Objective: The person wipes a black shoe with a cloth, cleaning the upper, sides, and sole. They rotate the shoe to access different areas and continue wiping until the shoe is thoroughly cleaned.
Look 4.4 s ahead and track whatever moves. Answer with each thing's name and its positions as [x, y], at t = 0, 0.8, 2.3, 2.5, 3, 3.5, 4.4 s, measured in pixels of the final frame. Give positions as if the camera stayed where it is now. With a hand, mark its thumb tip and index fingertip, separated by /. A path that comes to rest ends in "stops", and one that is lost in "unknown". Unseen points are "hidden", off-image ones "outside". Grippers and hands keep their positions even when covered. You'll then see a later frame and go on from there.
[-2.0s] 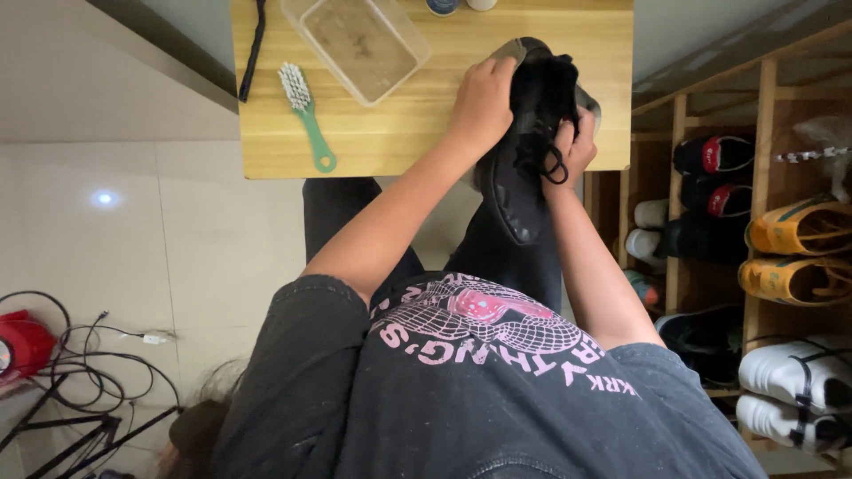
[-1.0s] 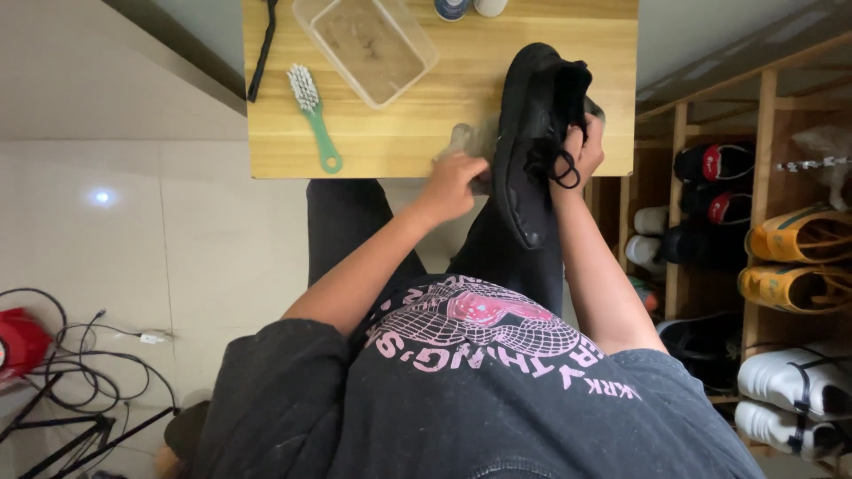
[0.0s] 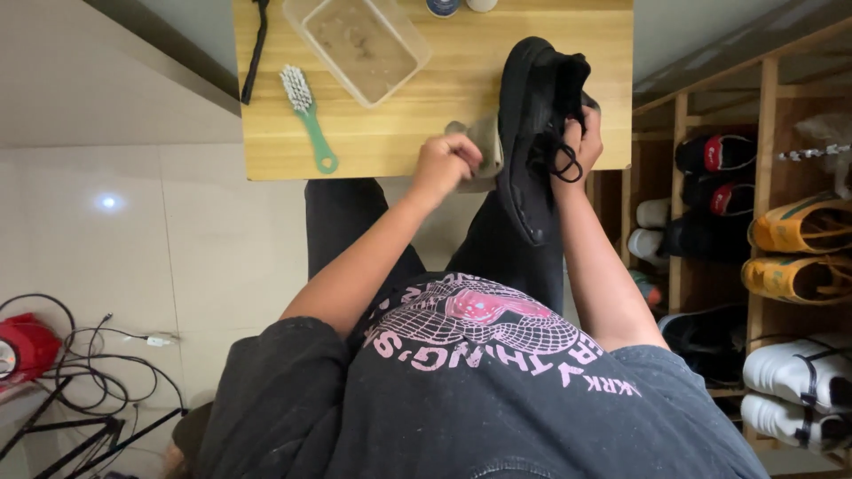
left hand: [467, 179]/[483, 160] [468, 157]/[480, 123] [484, 125]/[487, 99] [468, 169]/[500, 171] [455, 132]/[461, 108] [467, 168]/[492, 147] [474, 173]/[491, 171]

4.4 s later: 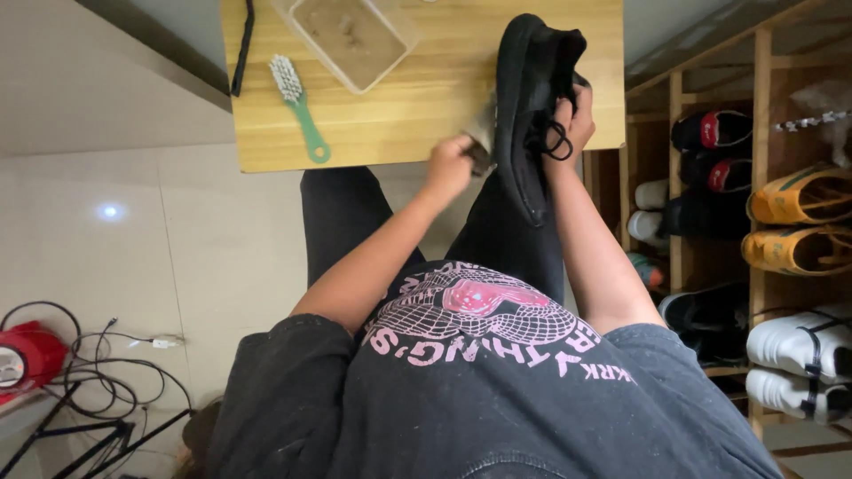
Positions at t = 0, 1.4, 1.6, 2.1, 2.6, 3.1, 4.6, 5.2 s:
black lace-up shoe: [532, 116] [548, 94] [548, 96] [537, 84] [529, 89] [535, 81] [536, 82] [539, 64]
grey-beige cloth: [482, 140] [462, 118] [481, 128] [447, 114] [467, 114] [478, 111] [468, 119] [447, 128]
left hand: [470, 158]/[486, 155] [443, 133]/[449, 129] [466, 172]/[488, 154] [416, 111]/[420, 79] [450, 146]/[469, 125] [456, 155]/[482, 125] [446, 168]/[471, 146] [412, 133]/[419, 106]
right hand: [567, 101]/[562, 91] [590, 94]/[586, 88] [592, 99]/[590, 88] [589, 79]/[577, 80] [570, 79]/[563, 78] [573, 78]/[563, 78] [577, 79]/[572, 73] [588, 60]/[578, 50]

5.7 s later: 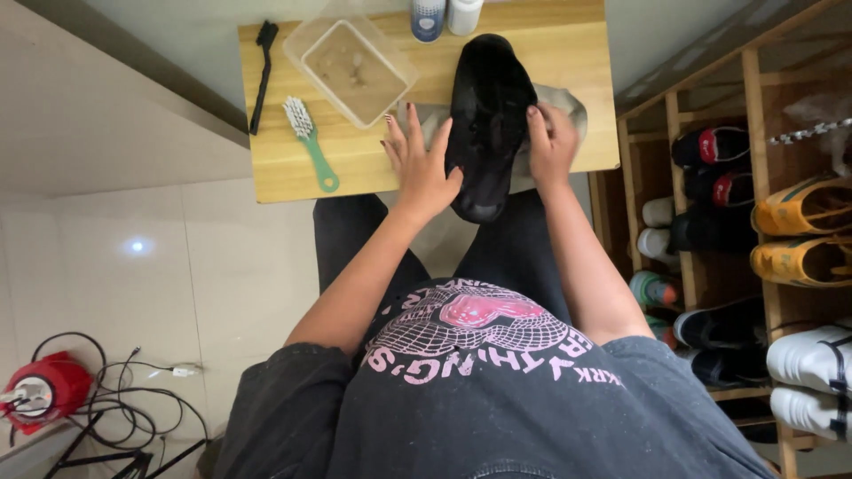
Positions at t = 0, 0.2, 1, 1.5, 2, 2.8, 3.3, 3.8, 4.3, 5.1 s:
black lace-up shoe: [489, 126] [490, 127] [487, 126] [488, 113] [490, 122] [490, 109] [492, 114] stops
grey-beige cloth: [522, 144] [522, 144] [535, 127] [552, 136] [505, 148] [497, 148] [501, 163] [509, 161] [527, 124] [531, 158]
left hand: [457, 169]/[450, 118] [466, 163]/[457, 114] [479, 120]/[476, 107] [474, 128]/[464, 82] [486, 202]/[466, 121] [484, 197]/[467, 119] [484, 196]/[468, 122] [482, 200]/[467, 120] [477, 189]/[467, 122] [449, 190]/[469, 124]
right hand: [530, 110]/[531, 104] [552, 113]/[578, 94] [553, 112]/[564, 112] [586, 112]/[588, 117] [518, 175]/[503, 174] [519, 176]/[499, 170] [513, 194]/[505, 192] [530, 192]/[514, 188] [528, 145]/[519, 135] [522, 147]/[513, 145]

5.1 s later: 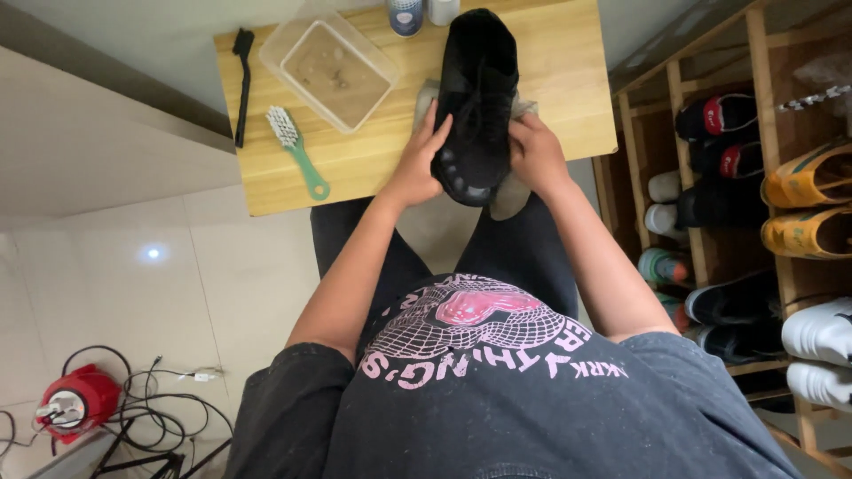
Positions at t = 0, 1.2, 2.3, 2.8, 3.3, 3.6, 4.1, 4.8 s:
black lace-up shoe: [477, 106] [451, 126] [427, 106] [403, 117] [398, 123] [401, 116] [421, 131] [436, 125]
grey-beige cloth: [518, 146] [506, 133] [543, 104] [517, 97] [512, 104] [483, 123] [486, 120] [515, 127]
left hand: [437, 184]/[452, 115] [440, 113]/[420, 119] [365, 110]/[349, 114] [333, 121]/[322, 126] [320, 128]/[315, 130] [337, 125]/[331, 125] [369, 135]/[376, 118] [396, 118]/[395, 99]
right hand: [509, 135]/[500, 132] [511, 129]/[515, 120] [511, 156]/[492, 121] [478, 136]/[463, 128] [540, 79]/[526, 66] [483, 137]/[497, 101] [492, 127]/[491, 123] [540, 93]/[555, 78]

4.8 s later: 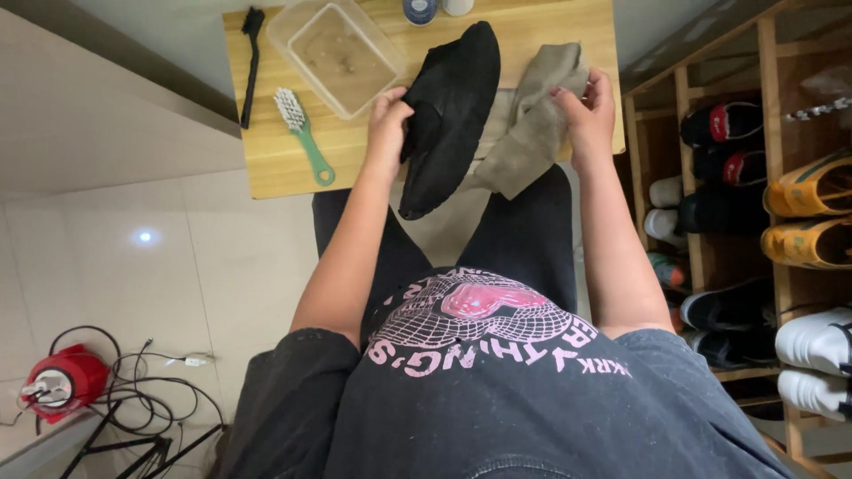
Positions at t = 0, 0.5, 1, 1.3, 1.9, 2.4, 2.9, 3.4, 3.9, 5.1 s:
black lace-up shoe: [449, 117] [456, 114] [455, 110] [456, 102] [455, 105] [456, 102] [457, 101] [458, 104] [453, 119] [442, 145]
grey-beige cloth: [528, 122] [535, 113] [532, 116] [532, 111] [544, 135] [532, 124] [537, 129] [544, 128] [536, 134] [495, 127]
left hand: [408, 108]/[408, 89] [436, 105]/[420, 79] [463, 139]/[438, 82] [470, 147]/[440, 94] [466, 147]/[437, 92] [469, 154]/[442, 96] [471, 155]/[441, 97] [463, 158]/[440, 94] [452, 159]/[429, 97] [434, 172]/[431, 126]
right hand: [556, 89]/[572, 75] [518, 124]/[528, 105] [552, 138]/[565, 150] [523, 141]/[529, 157] [626, 180]/[633, 195] [565, 71]/[578, 75] [587, 95]/[581, 87] [590, 136]/[619, 131] [573, 147]/[590, 145] [501, 158]/[488, 144]

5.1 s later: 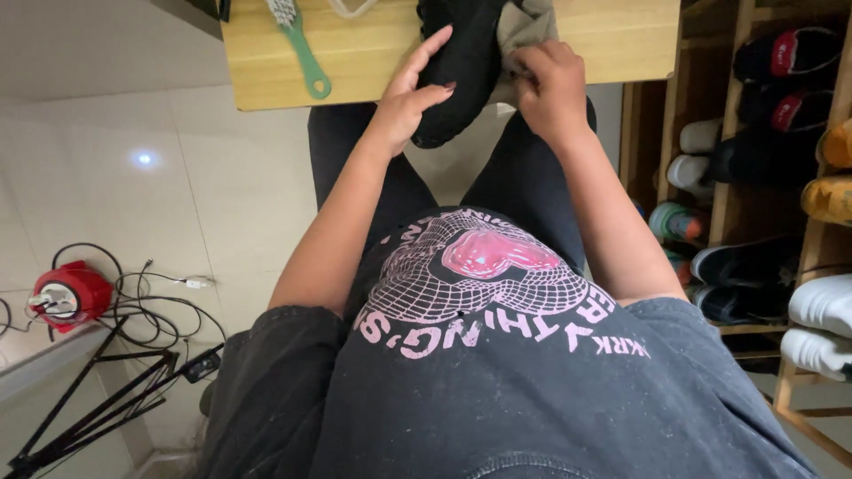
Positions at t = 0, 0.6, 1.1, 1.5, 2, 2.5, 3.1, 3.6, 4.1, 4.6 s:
black lace-up shoe: [459, 56] [502, 16] outside outside outside outside outside outside outside outside
grey-beige cloth: [524, 37] [558, 63] [526, 67] [524, 44] [523, 53] [534, 33] [531, 43] stops
left hand: [447, 90]/[448, 31] [484, 59]/outside outside [520, 15]/outside [470, 26]/outside [499, 32]/outside [497, 32]/outside [498, 32]/outside stops
right hand: [528, 79]/[514, 60] [582, 58]/[596, 46] [543, 92]/[545, 76] [523, 84]/[510, 69] [529, 56]/[553, 23] [528, 64]/[523, 69] [526, 84]/[516, 82] [517, 63]/[501, 59] [510, 59]/[506, 58] [519, 64]/[506, 58]

